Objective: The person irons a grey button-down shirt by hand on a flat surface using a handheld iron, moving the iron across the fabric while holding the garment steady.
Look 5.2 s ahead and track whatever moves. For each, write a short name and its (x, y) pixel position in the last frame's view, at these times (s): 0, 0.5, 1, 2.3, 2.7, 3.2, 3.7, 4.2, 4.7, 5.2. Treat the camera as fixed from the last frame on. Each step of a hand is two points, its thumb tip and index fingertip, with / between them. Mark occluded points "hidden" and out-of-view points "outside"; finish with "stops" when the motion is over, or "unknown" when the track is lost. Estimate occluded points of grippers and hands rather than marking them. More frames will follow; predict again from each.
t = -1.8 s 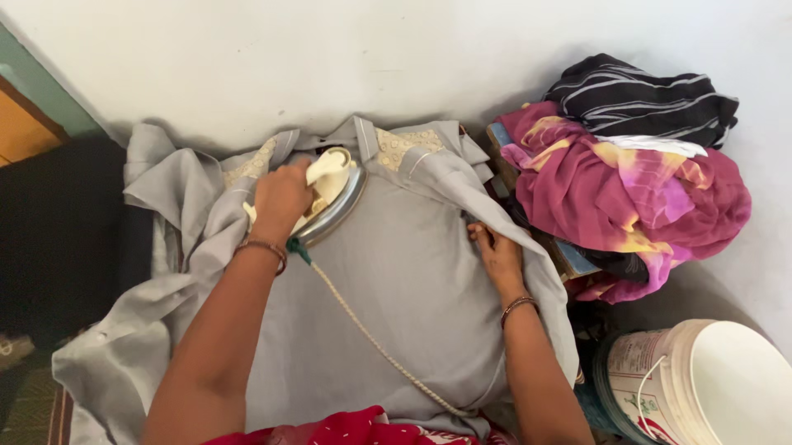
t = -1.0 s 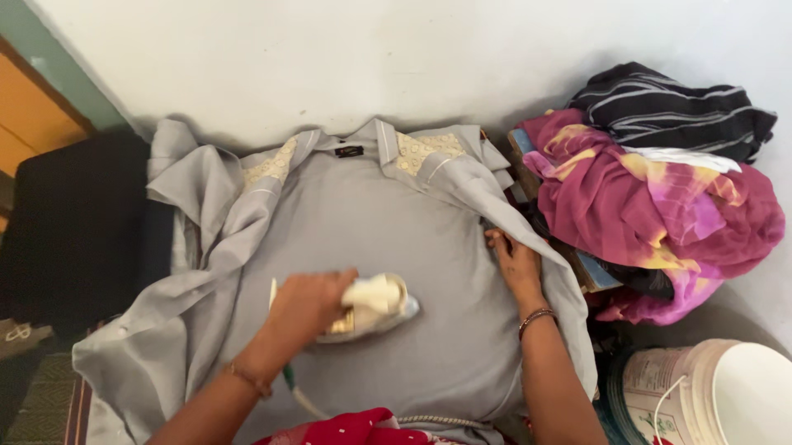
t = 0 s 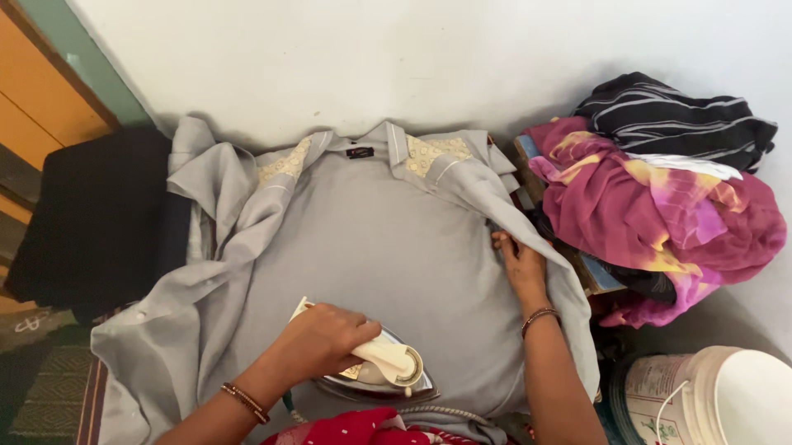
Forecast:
cream and chrome electric iron: (364, 360) (376, 215) (394, 296) (396, 297) (398, 287) (380, 224) (373, 293) (355, 207) (349, 324) (346, 240)
left hand: (366, 361)/(366, 334) (383, 200)/(371, 190) (405, 299)/(402, 276) (420, 302)/(405, 277) (422, 287)/(406, 264) (396, 207)/(377, 200) (388, 287)/(373, 270) (372, 185)/(350, 180) (359, 318)/(347, 294) (362, 216)/(338, 208)

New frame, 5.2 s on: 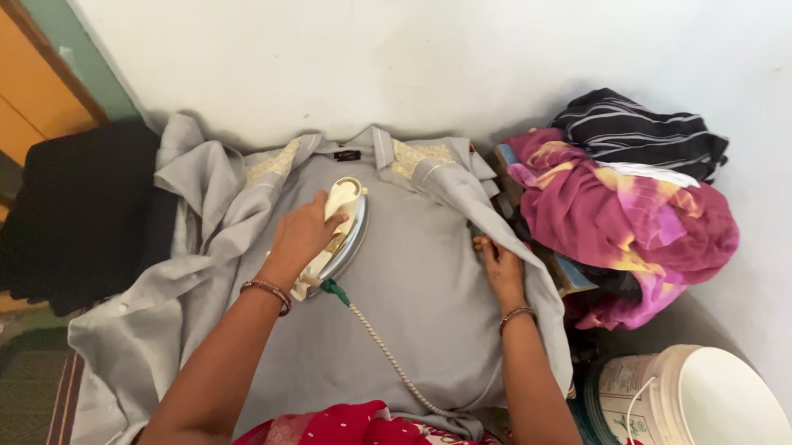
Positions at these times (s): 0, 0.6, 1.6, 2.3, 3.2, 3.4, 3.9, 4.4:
cream and chrome electric iron: (330, 239) (309, 322) (282, 342) (317, 249) (384, 262) (397, 261) (394, 282) (390, 203)
left hand: (347, 215)/(323, 207) (321, 298)/(296, 294) (288, 321)/(261, 320) (322, 217)/(311, 216) (307, 324)/(307, 303) (302, 322)/(301, 299) (317, 312)/(316, 284) (304, 303)/(302, 273)
right hand: (484, 239)/(481, 239) (478, 242)/(474, 243) (479, 242)/(476, 243) (447, 242)/(441, 241) (360, 219)/(360, 188) (403, 245)/(386, 201) (426, 292)/(393, 253) (417, 206)/(385, 164)

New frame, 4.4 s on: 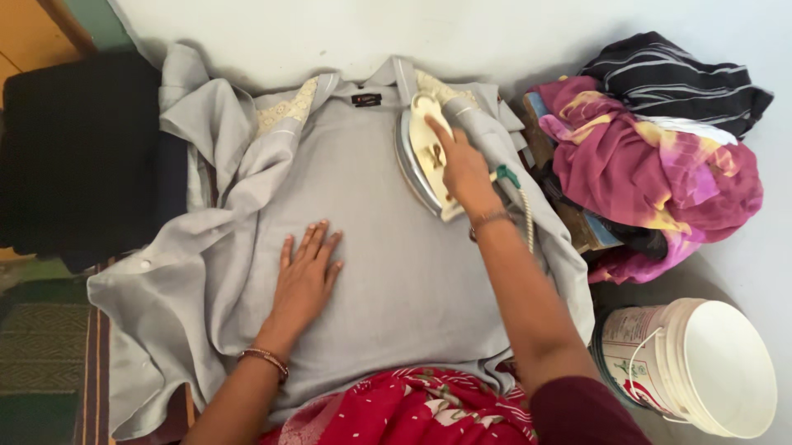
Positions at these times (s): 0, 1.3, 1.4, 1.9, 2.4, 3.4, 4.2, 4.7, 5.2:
cream and chrome electric iron: (429, 158) (442, 233) (436, 229) (404, 142) (383, 235) (337, 260) (400, 254) (418, 172) (434, 245)
left hand: (339, 263)/(336, 231) (316, 205)/(295, 175) (320, 206)/(302, 180) (288, 187)/(272, 166) (294, 188)/(281, 170) (236, 167)/(264, 155) (288, 185)/(279, 167) (304, 195)/(292, 170) (314, 260)/(310, 228)
right hand: (457, 163)/(427, 115) (477, 242)/(449, 199) (469, 237)/(442, 194) (427, 146)/(398, 101) (418, 237)/(379, 201) (374, 259)/(325, 235) (443, 262)/(399, 228) (437, 166)/(418, 139) (477, 244)/(438, 218)

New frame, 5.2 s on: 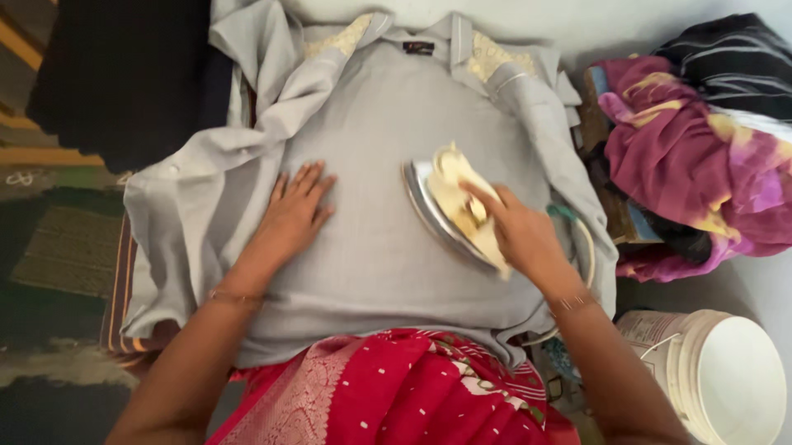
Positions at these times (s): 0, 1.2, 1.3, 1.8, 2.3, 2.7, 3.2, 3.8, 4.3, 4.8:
cream and chrome electric iron: (458, 213) (479, 258) (488, 228) (489, 179) (445, 202) (440, 191) (407, 186) (447, 227) (375, 161) (426, 244)
left hand: (330, 209)/(331, 176) (260, 276)/(260, 262) (261, 277)/(261, 265) (263, 275)/(262, 264) (295, 249)/(280, 251) (318, 262)/(311, 225) (289, 275)/(287, 249) (293, 279)/(287, 254) (288, 286)/(308, 264) (331, 388)/(339, 389)
right hand: (502, 220)/(467, 185) (521, 267)/(490, 225) (525, 239)/(503, 194) (522, 187)/(501, 143) (486, 209)/(454, 170) (484, 199)/(447, 163) (453, 192)/(403, 162) (491, 226)/(449, 196) (410, 155)/(369, 118) (466, 248)/(431, 209)

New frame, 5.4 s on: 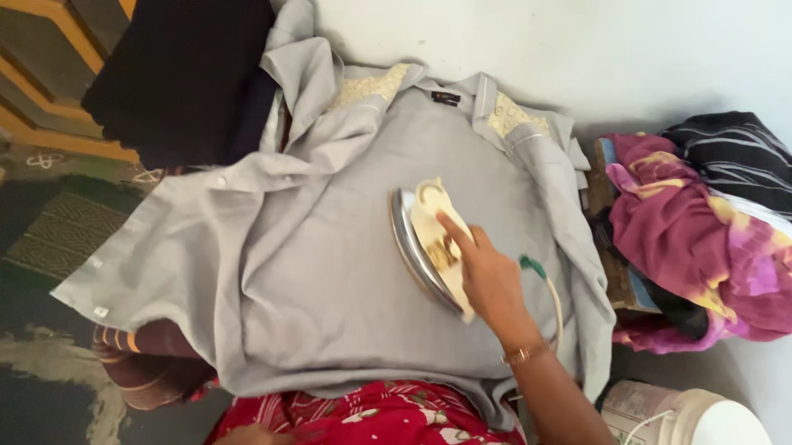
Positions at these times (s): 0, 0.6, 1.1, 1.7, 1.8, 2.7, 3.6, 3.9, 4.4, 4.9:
cream and chrome electric iron: (433, 248) (434, 175) (468, 276) (470, 189) (470, 218) (467, 197) (442, 176) (435, 273) (407, 197) (432, 256)
left hand: outside/(298, 441) (394, 227)/(388, 191) (377, 216)/(368, 182) (364, 204)/(366, 187) (364, 208)/(366, 189) (348, 193)/(347, 175) (345, 181)/(342, 159) (341, 173)/(336, 155) (336, 166)/(338, 150) (357, 197)/(357, 183)
right hand: (470, 255)/(442, 215) (458, 181)/(442, 138) (502, 289)/(487, 242) (497, 211)/(481, 151) (501, 237)/(484, 185) (495, 211)/(480, 158) (471, 186)/(447, 141) (474, 286)/(442, 248) (438, 205)/(409, 163) (468, 269)/(440, 227)

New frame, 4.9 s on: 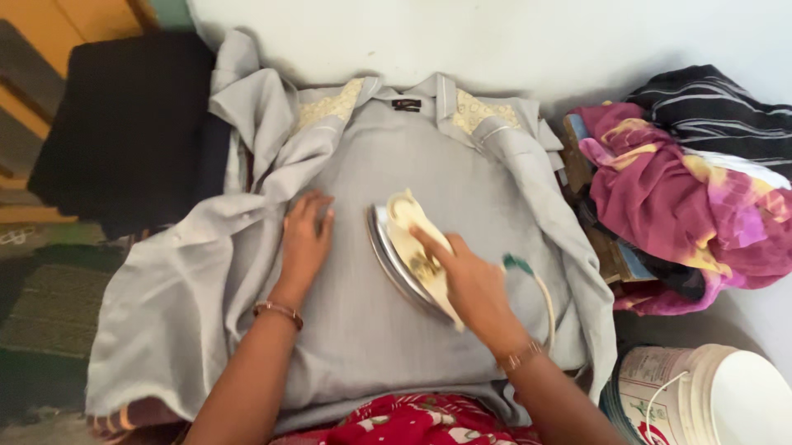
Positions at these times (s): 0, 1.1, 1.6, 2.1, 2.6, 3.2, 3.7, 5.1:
cream and chrome electric iron: (415, 260) (480, 279) (455, 173) (443, 268) (409, 188) (398, 295) (365, 205) (440, 209)
left hand: (331, 213)/(328, 199) (338, 226)/(333, 203) (329, 215)/(326, 199) (330, 220)/(324, 199) (329, 216)/(323, 197) (310, 200)/(311, 185) (302, 197)/(304, 178) (326, 205)/(320, 191)
right hand: (454, 264)/(415, 229) (515, 290)/(496, 244) (478, 172)/(460, 131) (476, 270)/(451, 232) (436, 189)/(407, 152) (438, 300)/(396, 270) (383, 202)/(351, 170) (472, 219)/(439, 173)

